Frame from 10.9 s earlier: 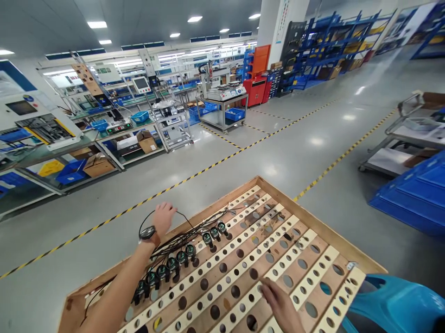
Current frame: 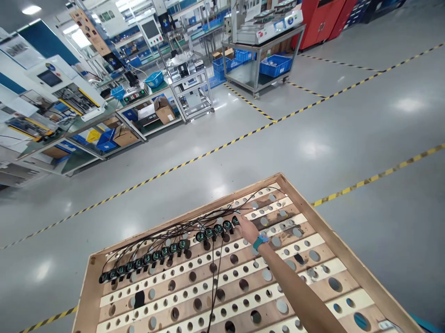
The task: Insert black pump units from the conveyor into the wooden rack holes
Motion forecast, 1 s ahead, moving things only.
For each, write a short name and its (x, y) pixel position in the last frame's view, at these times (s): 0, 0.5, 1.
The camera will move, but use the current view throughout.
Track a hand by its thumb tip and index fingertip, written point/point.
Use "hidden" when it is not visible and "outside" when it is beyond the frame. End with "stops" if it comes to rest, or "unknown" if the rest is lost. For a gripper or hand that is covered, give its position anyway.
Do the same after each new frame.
right hand: (237, 225)/(232, 214) (228, 230)/(220, 218) (181, 239)/(178, 231)

